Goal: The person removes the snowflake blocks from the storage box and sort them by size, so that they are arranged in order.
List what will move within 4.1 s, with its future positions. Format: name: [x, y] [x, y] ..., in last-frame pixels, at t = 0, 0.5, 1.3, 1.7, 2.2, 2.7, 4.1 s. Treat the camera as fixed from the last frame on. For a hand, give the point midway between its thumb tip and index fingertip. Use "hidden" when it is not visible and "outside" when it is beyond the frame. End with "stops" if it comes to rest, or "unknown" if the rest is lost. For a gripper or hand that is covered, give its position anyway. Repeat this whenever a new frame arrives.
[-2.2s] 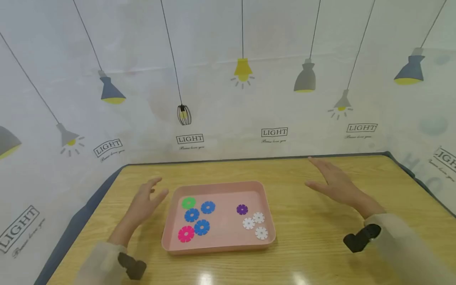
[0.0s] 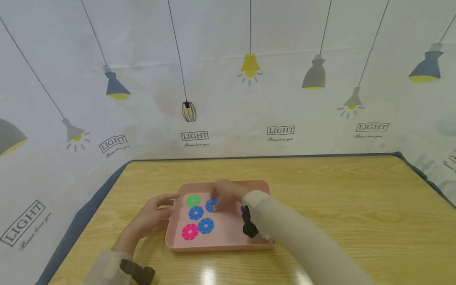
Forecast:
blue snowflake block: [212, 206] [213, 206] [271, 188] [290, 202] stops
right hand: [214, 202] [213, 200] [269, 183] [286, 195] [286, 198] [285, 197] [210, 210]

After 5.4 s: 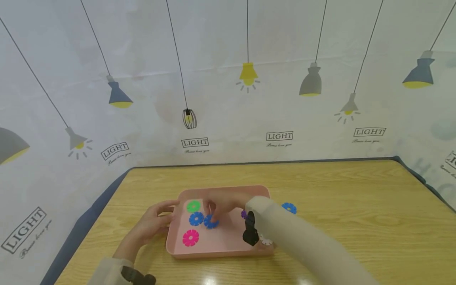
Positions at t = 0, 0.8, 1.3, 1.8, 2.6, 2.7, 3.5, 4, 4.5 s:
blue snowflake block: [211, 222] [253, 197] [299, 198] [308, 209] stops
right hand: [211, 215] [252, 192] [296, 194] [304, 202] [297, 195] [293, 194] [238, 198] [215, 209] [202, 215]

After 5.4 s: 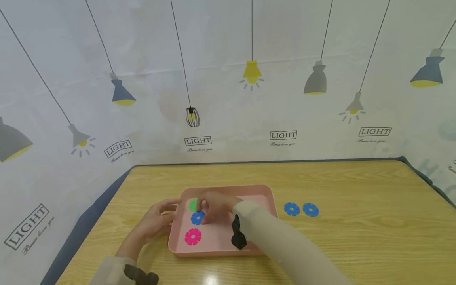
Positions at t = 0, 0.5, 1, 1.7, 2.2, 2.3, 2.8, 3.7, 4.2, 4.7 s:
blue snowflake block: hidden hidden [199, 216] [202, 217] [222, 206] [231, 203] [277, 192] [329, 207] stops

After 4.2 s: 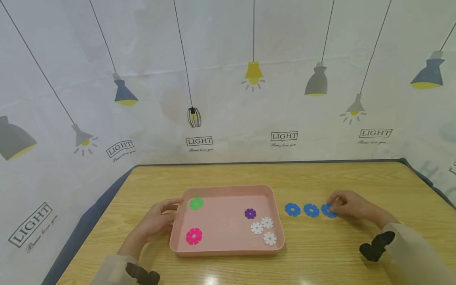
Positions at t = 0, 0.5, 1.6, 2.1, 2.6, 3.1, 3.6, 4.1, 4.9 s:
pink snowflake block: [194, 236] [194, 236] [194, 236] [194, 236] [194, 236] [194, 236] [196, 235] [199, 229] [223, 202]
right hand: [324, 204] [319, 196] [237, 204] [214, 219] [197, 228] [198, 229] [200, 227] [200, 219] [224, 196]

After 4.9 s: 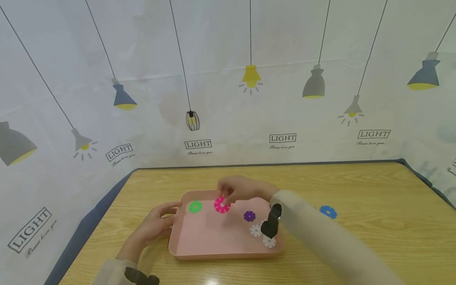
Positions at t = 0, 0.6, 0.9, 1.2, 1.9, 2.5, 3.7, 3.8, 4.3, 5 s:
pink snowflake block: [222, 204] [265, 193] [286, 193] [319, 198] [348, 212] stops
right hand: [223, 198] [264, 187] [286, 188] [317, 193] [342, 207] [343, 208] [307, 199] [300, 199] [261, 201] [230, 201]

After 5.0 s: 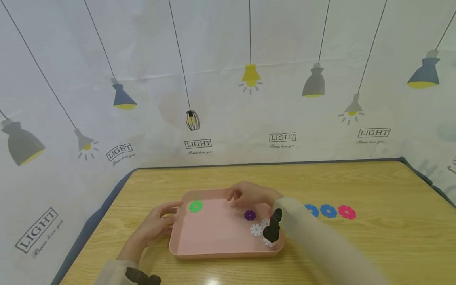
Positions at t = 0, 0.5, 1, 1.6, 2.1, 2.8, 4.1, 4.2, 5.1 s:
green snowflake block: [196, 207] [196, 207] [196, 206] [197, 206] [199, 208] [201, 212] [249, 193] [256, 191] [341, 200]
right hand: [230, 200] [208, 204] [196, 202] [197, 204] [201, 205] [201, 209] [249, 187] [256, 186] [336, 194]

